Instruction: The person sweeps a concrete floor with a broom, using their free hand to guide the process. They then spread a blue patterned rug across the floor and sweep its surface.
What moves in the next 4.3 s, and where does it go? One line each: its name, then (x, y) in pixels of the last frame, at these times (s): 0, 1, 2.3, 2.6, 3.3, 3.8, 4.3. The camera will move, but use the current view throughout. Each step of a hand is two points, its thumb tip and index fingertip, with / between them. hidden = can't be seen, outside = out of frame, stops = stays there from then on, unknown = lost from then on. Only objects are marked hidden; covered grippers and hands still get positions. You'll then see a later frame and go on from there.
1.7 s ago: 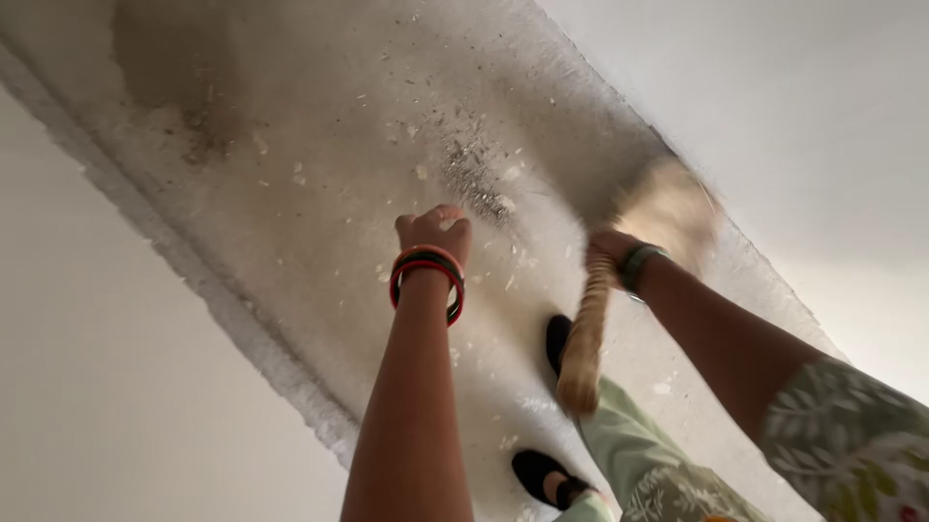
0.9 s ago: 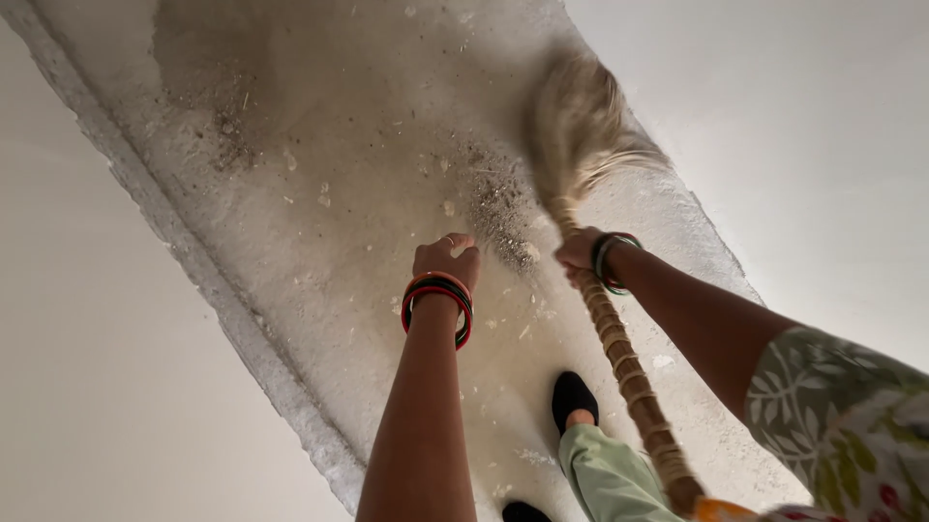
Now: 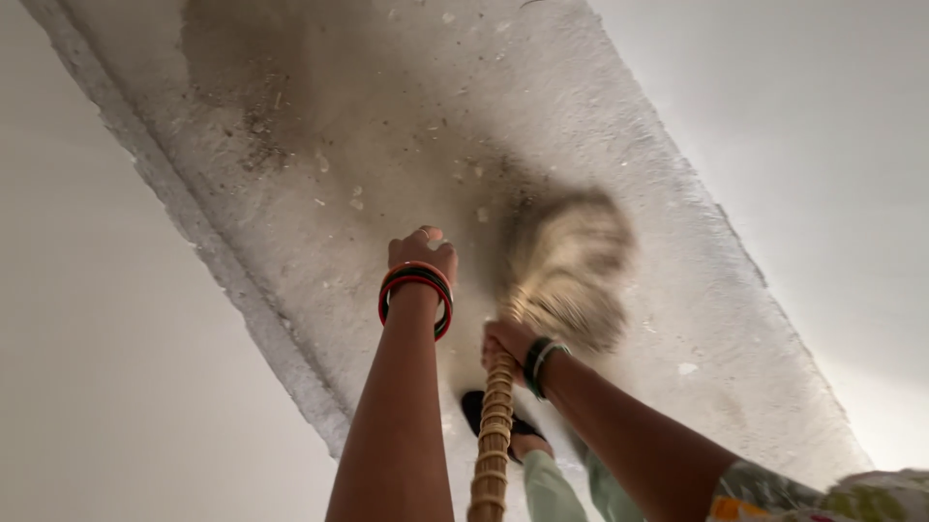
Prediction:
straw hand broom: (514, 316) (458, 243) (370, 254) (392, 179) (459, 152) (527, 225) (440, 158)
left hand: (442, 249)/(435, 236) (370, 259)/(365, 234) (262, 221)/(264, 194) (297, 210)/(289, 195) (345, 190)/(327, 177) (334, 252)/(317, 237) (313, 303)/(294, 288)
right hand: (483, 333)/(490, 334) (453, 273)/(457, 276) (351, 289)/(355, 290) (412, 238)/(431, 242) (516, 163)/(508, 160) (598, 206)/(578, 208) (497, 163)/(494, 147)

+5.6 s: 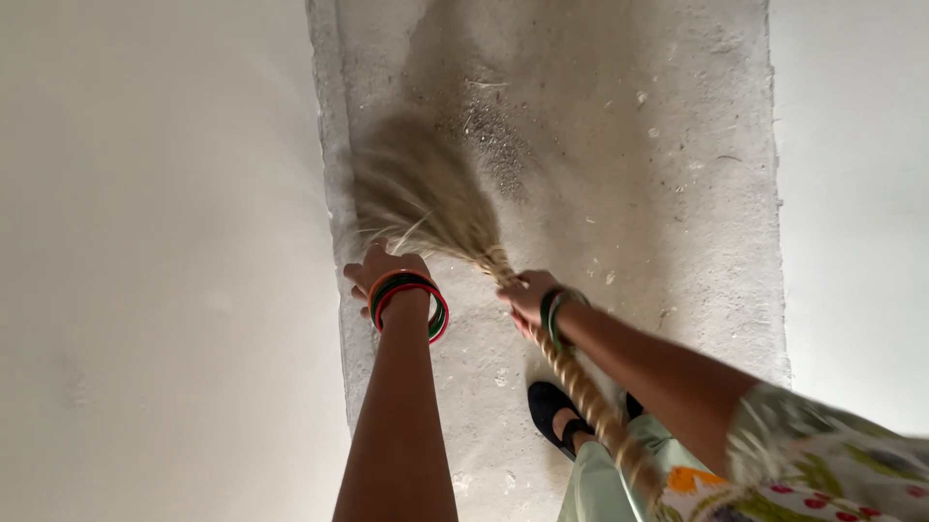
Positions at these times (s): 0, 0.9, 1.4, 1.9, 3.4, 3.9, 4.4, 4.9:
straw hand broom: (501, 273) (445, 248) (490, 198) (539, 150) (695, 111) (779, 50) (780, 274) (614, 229)
left hand: (408, 263)/(379, 245) (390, 234)/(363, 201) (404, 164)/(382, 146) (433, 138)/(407, 115) (512, 125)/(510, 120) (530, 108)/(529, 104) (554, 90)/(549, 86) (542, 103)/(545, 100)
right hand: (493, 298)/(493, 298) (440, 266)/(441, 259) (487, 231)/(495, 222) (539, 160)/(538, 178) (733, 119)/(744, 116) (854, 70)/(842, 53) (749, 302)/(760, 316) (606, 259)/(614, 248)

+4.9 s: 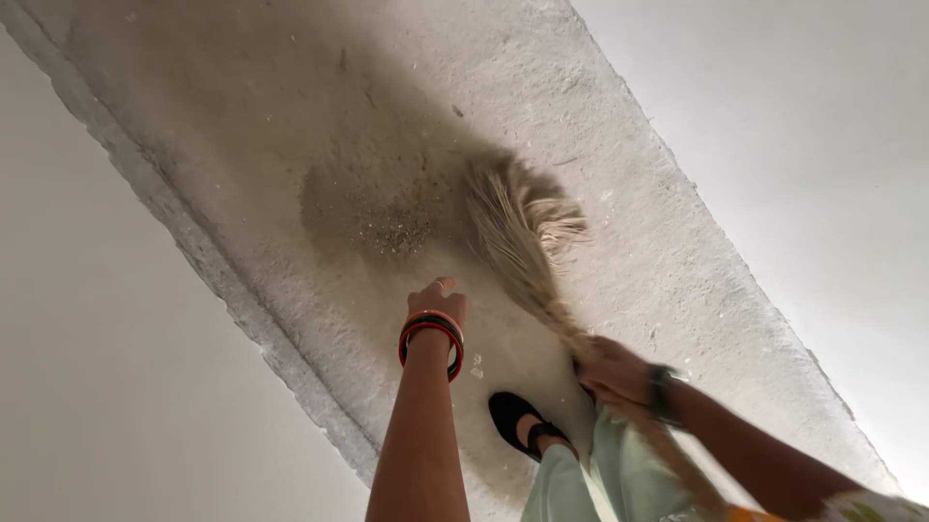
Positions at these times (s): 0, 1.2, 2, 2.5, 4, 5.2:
straw hand broom: (572, 334) (639, 176) (589, 132) (401, 108) (593, 175) (460, 187)
left hand: (450, 303)/(450, 281) (413, 253)/(414, 237) (411, 156)/(380, 160) (380, 209)/(362, 212) (405, 250)/(385, 250) (335, 210)/(335, 201)
right hand: (580, 376)/(580, 344) (671, 223)/(674, 194) (654, 147)/(629, 132) (434, 128)/(441, 131) (647, 202)/(624, 170) (515, 221)/(525, 217)

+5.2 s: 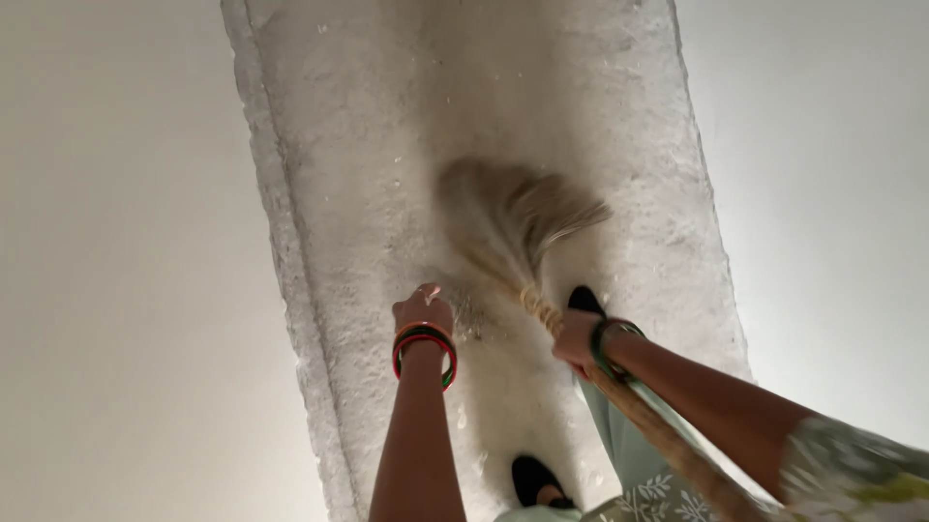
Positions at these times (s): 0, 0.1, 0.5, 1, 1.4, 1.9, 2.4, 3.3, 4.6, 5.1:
straw hand broom: (543, 310) (561, 317) (642, 143) (536, 250) (508, 217) (402, 63) (438, 83) outside outside outside
left hand: (434, 302)/(434, 287) (434, 284)/(433, 275) (466, 198)/(453, 193) (453, 205)/(429, 198) (413, 200)/(385, 202) (360, 143)/(341, 151) (332, 105)/(320, 111) outside outside outside
right hand: (581, 366)/(592, 369) (595, 384)/(637, 381) (638, 183)/(658, 199) (585, 264)/(579, 255) (573, 233)/(546, 230) (413, 94)/(418, 90) (452, 103)/(464, 108) outside outside outside

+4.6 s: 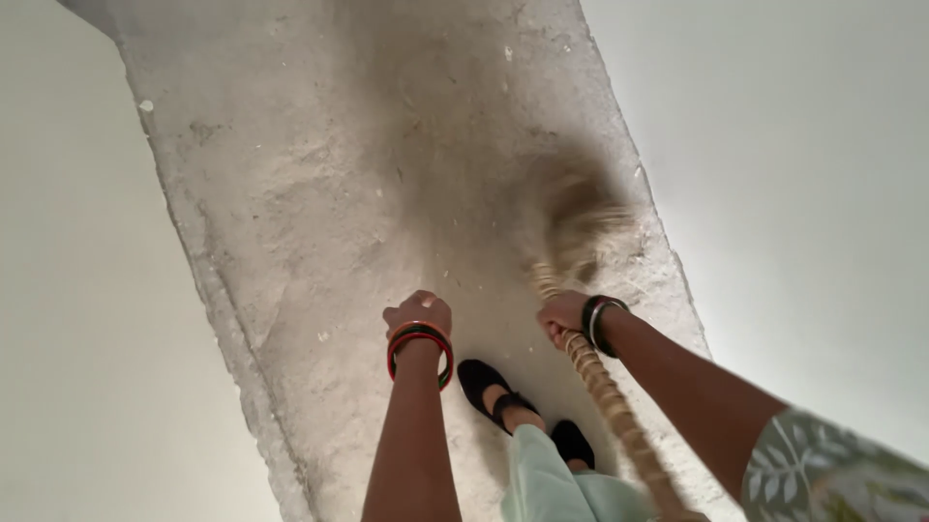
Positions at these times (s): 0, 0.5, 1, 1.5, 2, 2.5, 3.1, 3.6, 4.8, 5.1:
straw hand broom: (549, 287) (604, 161) (489, 268) (536, 95) (454, 218) (524, 25) (406, 178) (298, 83) (457, 342) (459, 240)
left hand: (432, 309)/(433, 300) (377, 270)/(380, 264) (386, 257)/(389, 254) (343, 242)/(331, 239) (370, 204)/(360, 209) (347, 185)/(338, 187) (336, 230)/(318, 233) (314, 279)/(301, 282) (357, 413)/(348, 418) (368, 450)/(356, 440)
right hand: (544, 321)/(549, 327) (614, 217)/(641, 191) (565, 296)/(547, 279) (523, 154)/(538, 151) (539, 208)/(522, 200) (531, 87)/(544, 78) (488, 154)/(472, 150) (372, 110)/(376, 101) (516, 295)/(492, 297) (555, 208)/(530, 208)

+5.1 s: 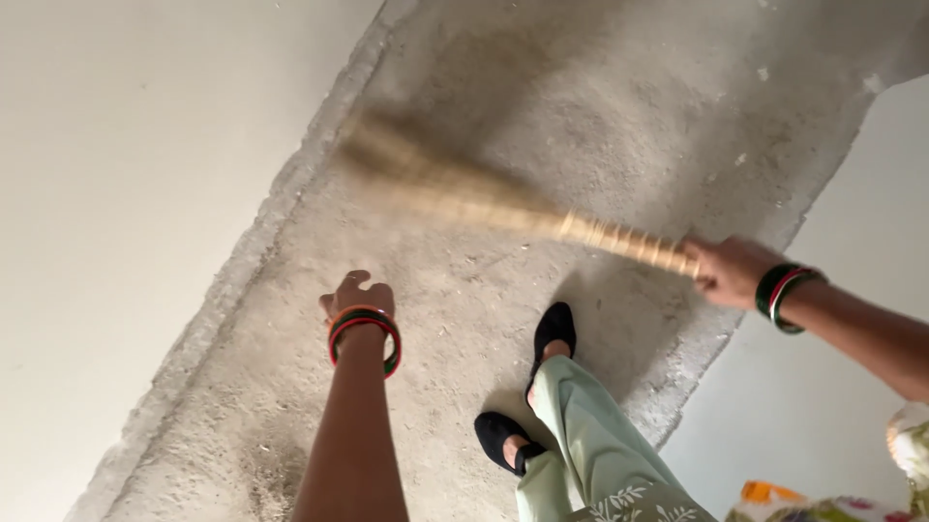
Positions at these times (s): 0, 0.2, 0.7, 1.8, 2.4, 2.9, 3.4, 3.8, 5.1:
straw hand broom: (595, 233) (615, 215) (545, 372) (489, 356) (397, 406) (394, 373) (371, 435) (436, 426) (612, 37)
left hand: (375, 293)/(367, 277) (369, 322)/(364, 302) (361, 327)/(360, 311) (328, 390)/(328, 368) (303, 428)/(306, 407) outside/(267, 500) outside (311, 467)/(314, 450) (611, 66)/(587, 73)
right hand: (698, 292)/(673, 272) (675, 287)/(672, 254) (662, 414)/(633, 385) (601, 420)/(597, 394) (477, 462)/(480, 433) (490, 450)/(493, 417) (473, 463)/(462, 424) (534, 470)/(536, 440) (657, 89)/(647, 99)

